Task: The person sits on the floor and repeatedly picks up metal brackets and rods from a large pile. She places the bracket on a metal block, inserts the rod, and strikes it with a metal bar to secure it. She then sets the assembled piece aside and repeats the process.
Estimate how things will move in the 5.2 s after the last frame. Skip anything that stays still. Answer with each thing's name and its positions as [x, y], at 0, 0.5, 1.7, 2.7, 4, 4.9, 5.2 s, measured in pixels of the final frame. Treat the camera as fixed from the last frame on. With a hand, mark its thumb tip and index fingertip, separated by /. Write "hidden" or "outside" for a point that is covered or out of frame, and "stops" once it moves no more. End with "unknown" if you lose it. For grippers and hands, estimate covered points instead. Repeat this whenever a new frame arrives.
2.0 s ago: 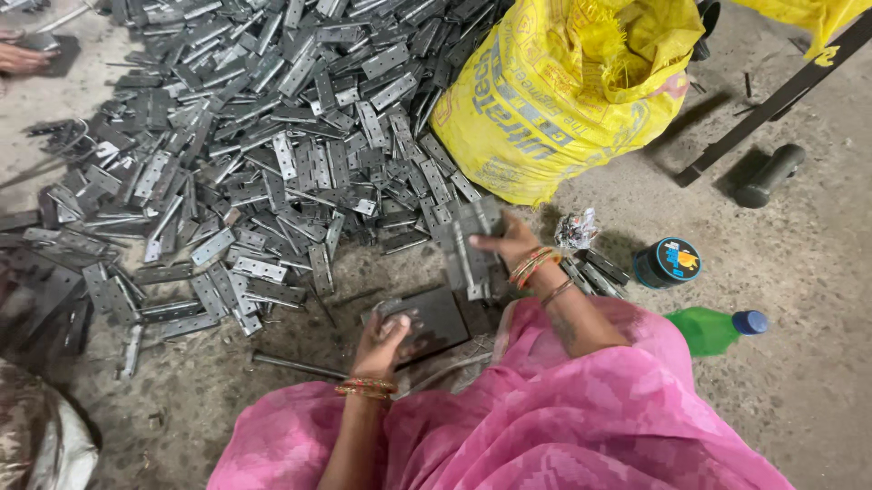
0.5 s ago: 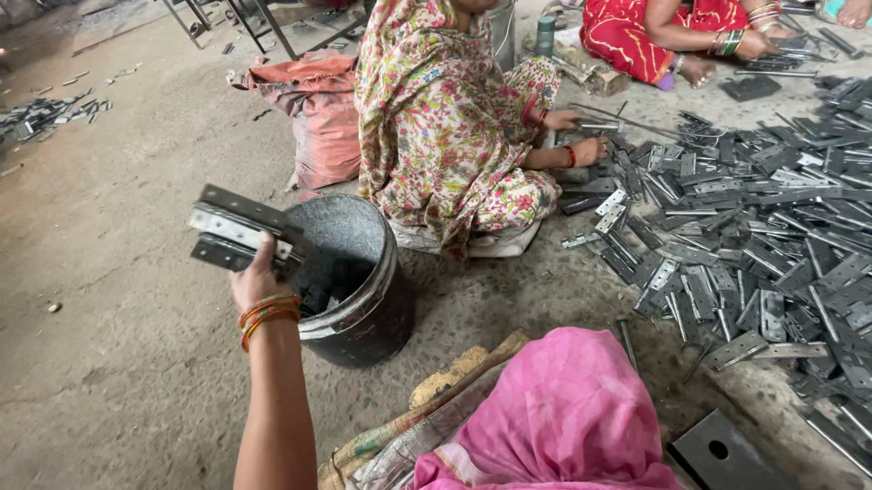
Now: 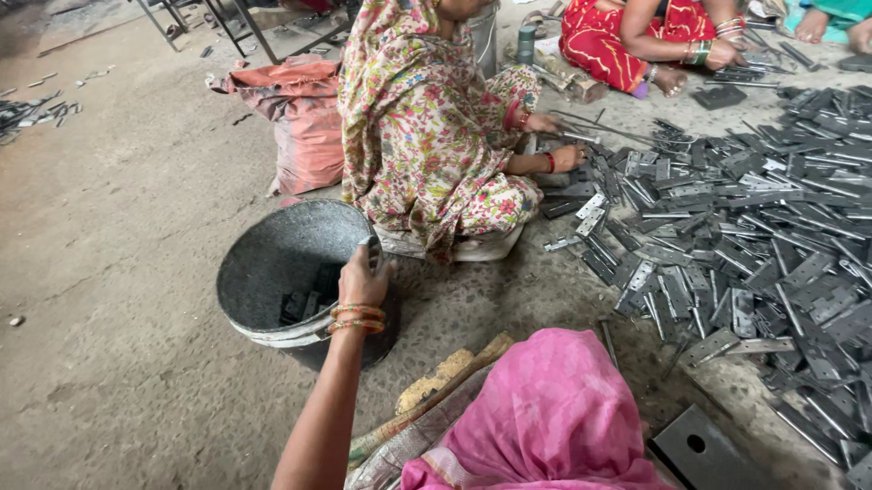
stack of metal hinges: hidden outside [679, 472] hidden hidden hidden hidden
dark metal hinge: hidden hidden hidden outside [805, 466] outside outside
left hand: [392, 262]/[370, 252] [473, 276]/[455, 257] [648, 477]/[655, 470] unknown

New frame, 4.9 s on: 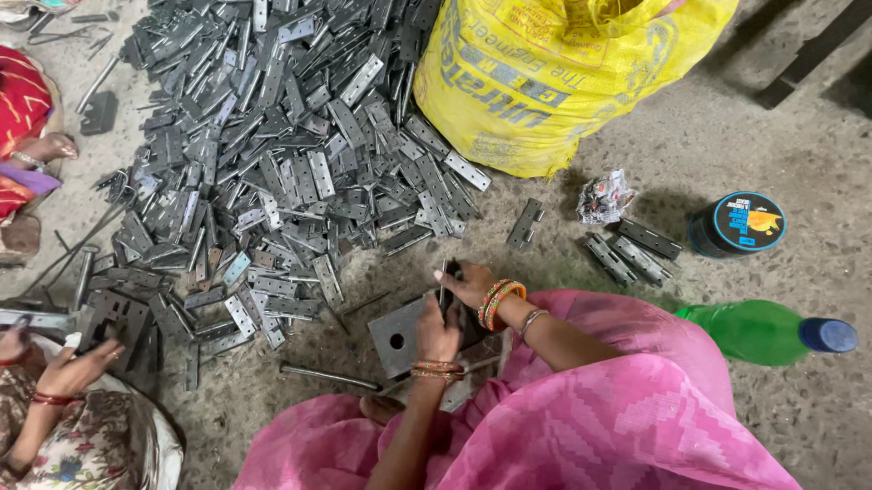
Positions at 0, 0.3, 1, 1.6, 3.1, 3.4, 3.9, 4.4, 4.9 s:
long steel bolt bar: [330, 376] [330, 376] [330, 376] [306, 367] [396, 321] [246, 322] [425, 314] [391, 334] [428, 333]
dark metal hinge: [448, 289] [445, 273] [421, 270] [455, 261] [436, 288] [444, 297] [455, 293] [466, 287] [472, 282]
left hand: [450, 307]/[439, 296] [448, 279]/[450, 273] [450, 306]/[407, 283] [341, 337]/[322, 344] [405, 356]/[402, 354] [320, 351]/[312, 336] [432, 340]/[427, 347] [404, 356]/[396, 355] [429, 358]/[419, 363]
right hand: [440, 275]/[454, 272] [448, 243]/[452, 231] [428, 264]/[435, 250] [451, 279]/[459, 252] [445, 279]/[439, 270] [461, 302]/[459, 286] [464, 302]/[476, 287] [471, 302]/[500, 278] [469, 294]/[493, 266]

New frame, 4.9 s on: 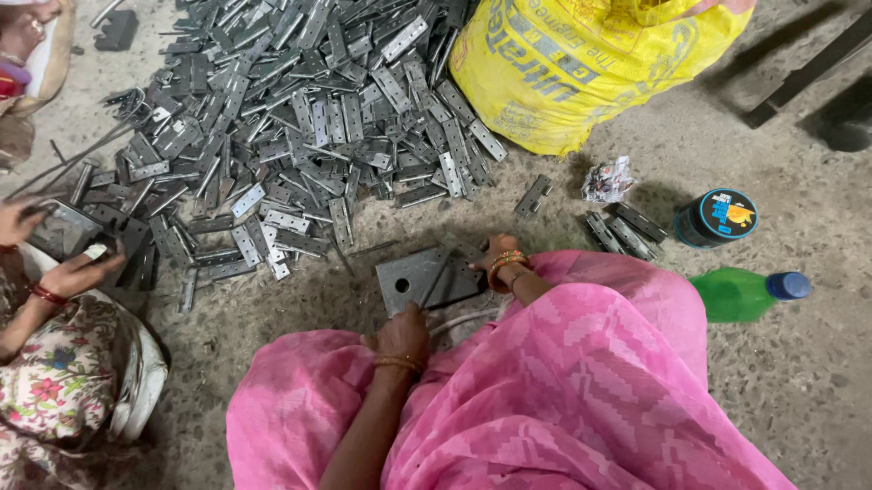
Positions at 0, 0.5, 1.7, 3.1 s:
long steel bolt bar: [435, 282] [383, 268] hidden hidden
dark metal hinge: [469, 255] [450, 254] [426, 256] [381, 300]
left hand: [425, 313]/[414, 318] [389, 299]/[384, 305] [351, 290]/[360, 295] [377, 312]/[373, 314]
right hand: [465, 265]/[490, 243] [448, 253]/[444, 239] [425, 238]/[434, 225] [601, 284]/[633, 237]

